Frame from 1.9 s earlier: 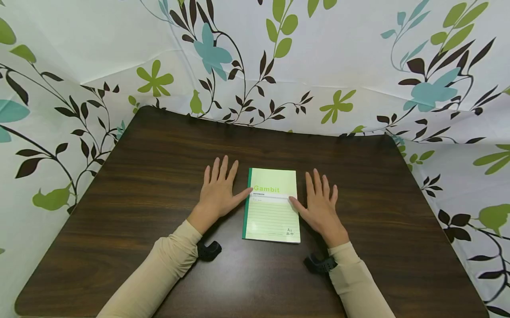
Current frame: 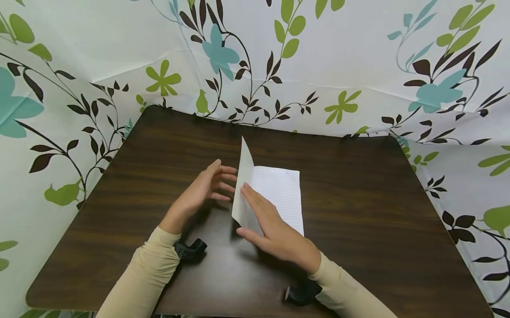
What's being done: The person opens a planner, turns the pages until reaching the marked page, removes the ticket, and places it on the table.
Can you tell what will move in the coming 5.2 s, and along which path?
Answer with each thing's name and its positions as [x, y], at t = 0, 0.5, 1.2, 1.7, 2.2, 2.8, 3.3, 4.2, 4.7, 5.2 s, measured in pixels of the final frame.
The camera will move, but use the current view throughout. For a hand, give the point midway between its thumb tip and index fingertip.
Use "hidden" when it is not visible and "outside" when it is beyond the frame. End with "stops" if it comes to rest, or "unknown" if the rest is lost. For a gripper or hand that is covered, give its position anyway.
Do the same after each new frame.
green lined notebook: [265, 198] [252, 197] stops
left hand: [227, 167] [219, 175] [198, 191] [197, 192] [197, 191] [198, 191] [198, 191] [197, 191] [198, 186] [201, 184]
right hand: [239, 211] [244, 210] [291, 188] [289, 189] [294, 186] [292, 178] [274, 189] [255, 205] [237, 213] [223, 221]

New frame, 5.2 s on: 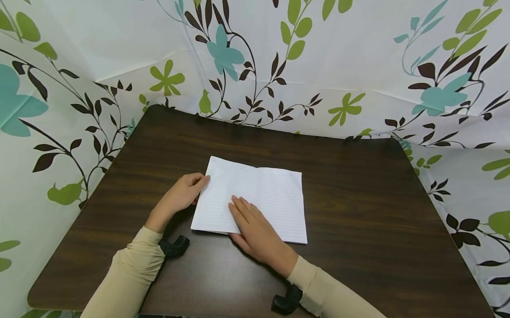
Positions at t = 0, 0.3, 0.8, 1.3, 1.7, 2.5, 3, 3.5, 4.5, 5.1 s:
right hand: [226, 222] [226, 220] [283, 189] [290, 189] [297, 182] [285, 192] [262, 210] [242, 219] [216, 230] [275, 193]

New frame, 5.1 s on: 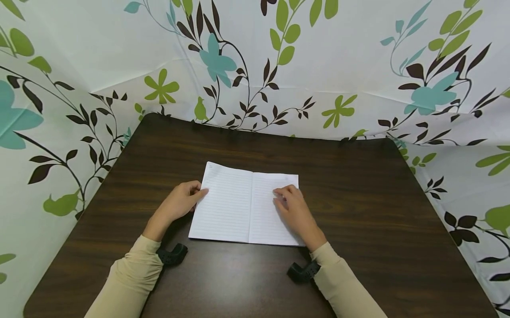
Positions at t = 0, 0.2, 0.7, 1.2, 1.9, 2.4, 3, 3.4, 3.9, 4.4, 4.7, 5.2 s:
right hand: [272, 197] [285, 190] [286, 192] [289, 194] [295, 181] [277, 191] [275, 205] [261, 212] [237, 220] [209, 231] [199, 233] [204, 224]

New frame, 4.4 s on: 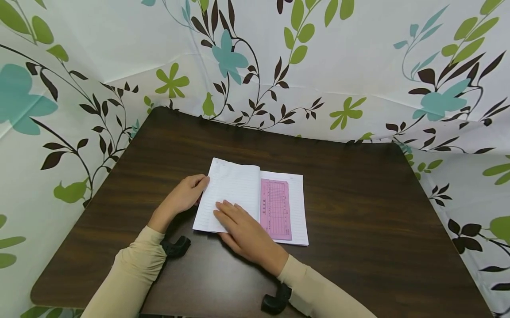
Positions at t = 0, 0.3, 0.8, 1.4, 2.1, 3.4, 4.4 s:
pink paper ticket: [276, 209] [276, 209] [276, 209] [275, 209] [276, 208] [337, 212] [341, 210]
left hand: [205, 185] [208, 189] [206, 193] [204, 192] [205, 192] [205, 190] [215, 179]
right hand: [213, 225] [204, 226] [209, 218] [277, 199] [281, 201] [346, 195] [300, 193]

